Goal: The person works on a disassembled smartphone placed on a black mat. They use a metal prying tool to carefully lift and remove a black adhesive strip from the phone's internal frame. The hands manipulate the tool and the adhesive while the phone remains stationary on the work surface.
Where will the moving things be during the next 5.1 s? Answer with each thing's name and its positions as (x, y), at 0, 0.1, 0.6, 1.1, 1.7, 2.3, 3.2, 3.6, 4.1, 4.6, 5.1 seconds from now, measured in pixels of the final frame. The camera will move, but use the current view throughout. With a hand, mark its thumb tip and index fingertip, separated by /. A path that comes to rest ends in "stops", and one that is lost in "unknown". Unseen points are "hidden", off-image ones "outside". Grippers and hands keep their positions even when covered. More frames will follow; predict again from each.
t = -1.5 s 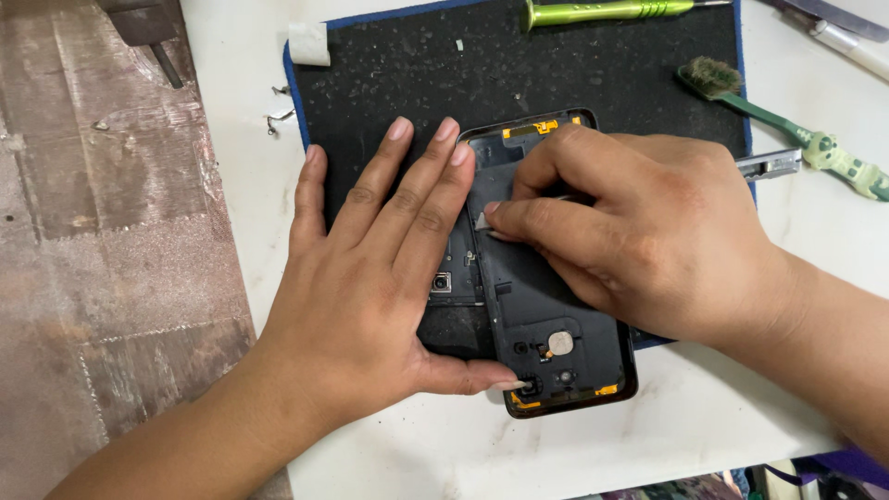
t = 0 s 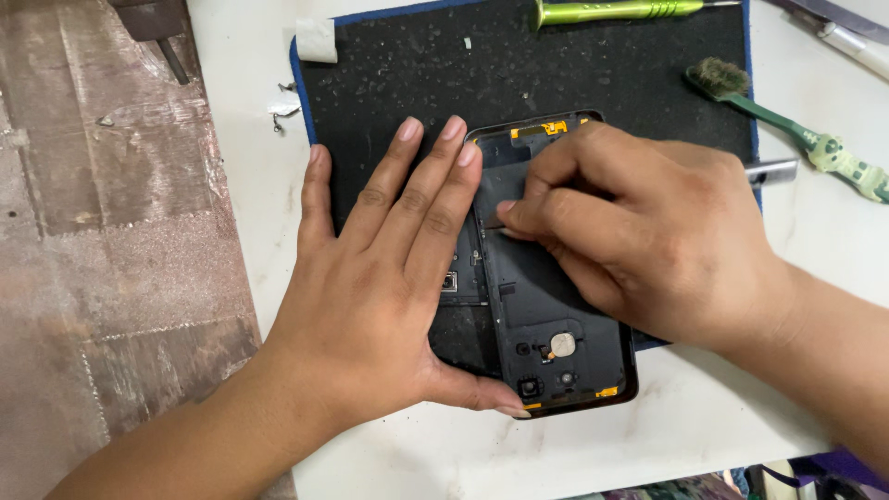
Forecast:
right hand: (526, 228)/(529, 220) (522, 221)/(532, 212) (521, 236)/(532, 219) (526, 228)/(535, 215) (524, 236)/(521, 222) (538, 247)/(518, 231) (516, 226)/(529, 211) (519, 233)/(523, 216) (541, 248)/(516, 228) (545, 244)/(522, 223) (520, 227)/(529, 213)

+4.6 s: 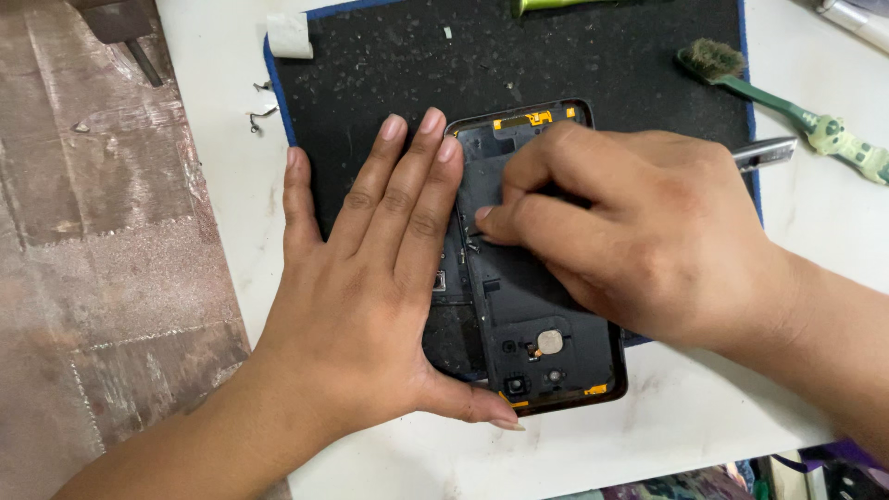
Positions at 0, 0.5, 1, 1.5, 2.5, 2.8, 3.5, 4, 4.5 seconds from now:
right hand: (532, 241)/(506, 222) (505, 225)/(514, 211) (507, 226)/(526, 218) (501, 223)/(534, 216) (501, 229)/(554, 229) (505, 238)/(547, 237) (505, 235)/(556, 236) (505, 239)/(552, 237) (506, 234)/(543, 230)

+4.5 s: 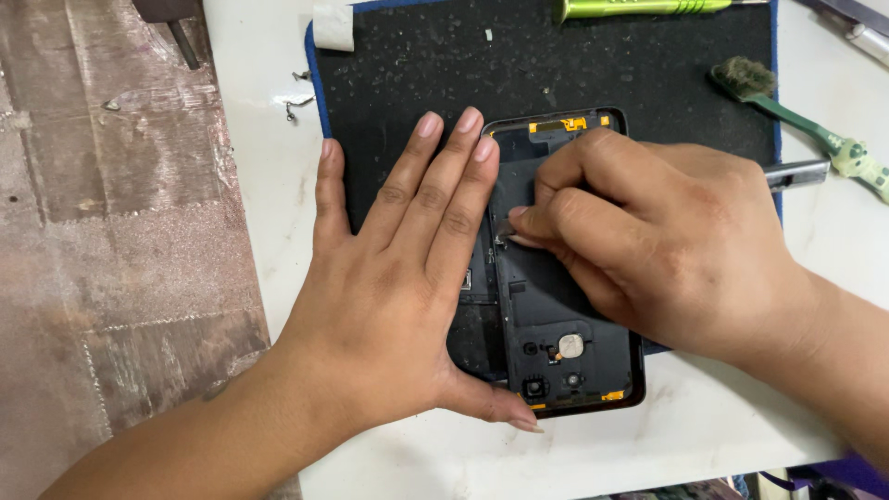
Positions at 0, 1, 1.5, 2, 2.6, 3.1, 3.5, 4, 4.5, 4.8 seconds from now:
silver utility knife: (792, 175) (790, 168) (790, 163) (791, 161) (782, 154) (774, 148) (767, 140) (765, 129) (762, 128) (838, 138)
small black adhesive scrap: hidden hidden hidden hidden hidden hidden hidden (504, 259) (515, 280) (533, 237)
right hand: (530, 232)/(570, 230) (533, 242)/(551, 235) (552, 245)/(542, 234) (525, 238)/(565, 231) (520, 252)/(522, 229) (527, 253)/(536, 238) (523, 256)/(545, 242) (529, 265)/(562, 253) (542, 287)/(565, 268) (555, 238)/(594, 224)

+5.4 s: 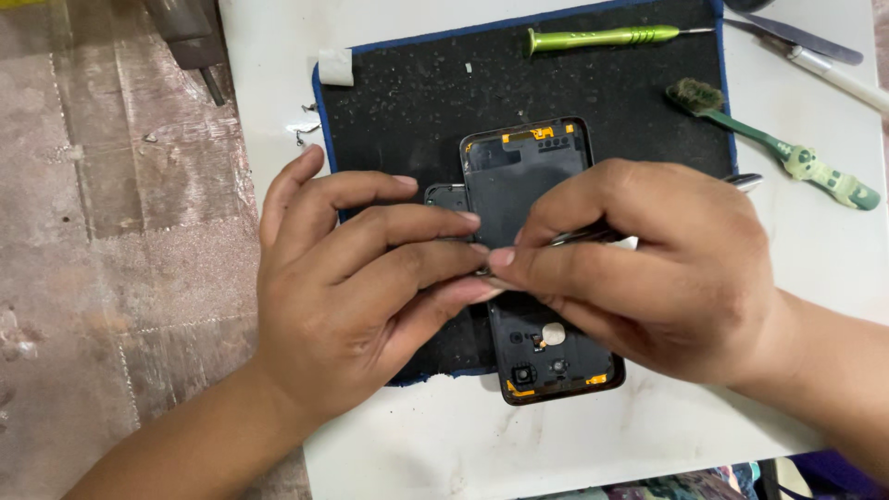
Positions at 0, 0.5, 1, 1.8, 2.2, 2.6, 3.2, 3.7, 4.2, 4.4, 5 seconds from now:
silver utility knife: (739, 183) (752, 187) (757, 190) (740, 183) (735, 188) (737, 196) stops
small black adhesive scrap: (485, 271) (394, 208) (376, 186) (349, 151) stops
left hand: (488, 300)/(470, 260) (393, 217)/(374, 220) (296, 167)/(287, 152) (521, 429)/(464, 192) (519, 425)/(459, 192) stops
right hand: (510, 278)/(520, 270) (542, 235)/(506, 224) (548, 234)/(515, 220) (537, 257)/(509, 227) (530, 259)/(505, 231) (536, 261)/(503, 234) (542, 262)/(507, 231) (545, 256)/(511, 231) (545, 254)/(515, 232) (542, 256)/(512, 235) (547, 282)/(508, 230)

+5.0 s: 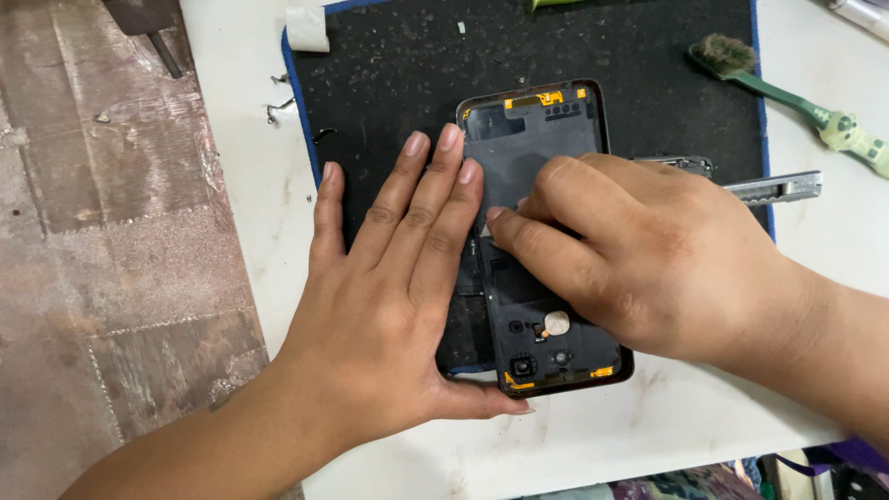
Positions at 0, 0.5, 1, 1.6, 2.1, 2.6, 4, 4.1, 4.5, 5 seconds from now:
silver utility knife: (768, 189) (766, 190) (765, 180) (766, 171) (768, 167) (751, 142) (744, 138) (742, 139) (742, 143) (745, 152)
long black adhesive strip: hidden hidden hidden hidden hidden (493, 247) (498, 276) (496, 279) (500, 286) (503, 294)
right hand: (550, 276)/(507, 221) (545, 272)/(509, 220) (544, 274)/(509, 227) (545, 263)/(514, 229) (516, 252)/(518, 231) (531, 253)/(529, 230) (529, 288)/(596, 274) (533, 294)/(594, 276) (547, 303)/(568, 282) (562, 318)/(549, 293)

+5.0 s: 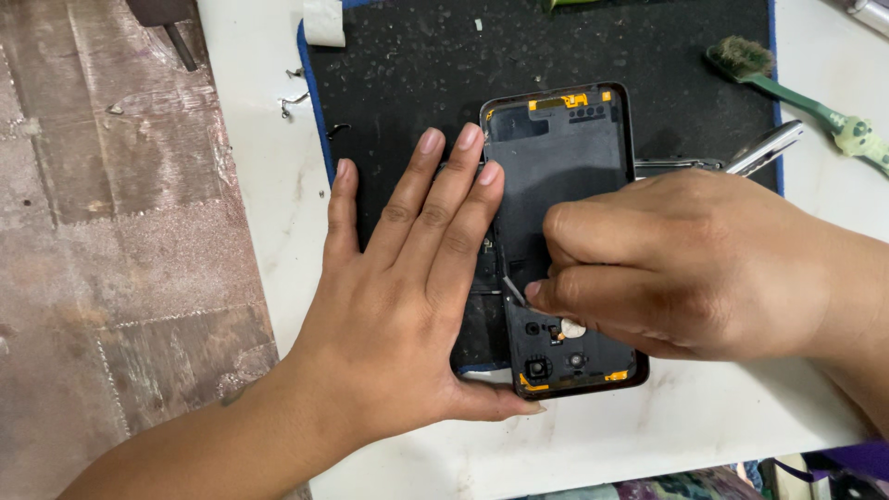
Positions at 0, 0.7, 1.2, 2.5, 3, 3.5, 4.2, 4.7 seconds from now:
silver utility knife: (761, 150) (761, 162) (768, 168) (759, 183) (811, 150) (805, 136) (723, 149) (697, 167)
long black adhesive strip: (514, 290) (522, 308) (524, 315) (526, 336) (514, 273) (517, 272) (511, 314) hidden
right hand: (573, 314)/(561, 289) (590, 333)/(561, 312) (588, 357)/(566, 327) (599, 382)/(576, 361) (584, 262)/(563, 236) (573, 278)/(553, 243) (592, 330)/(542, 308) (555, 336)/(536, 322)

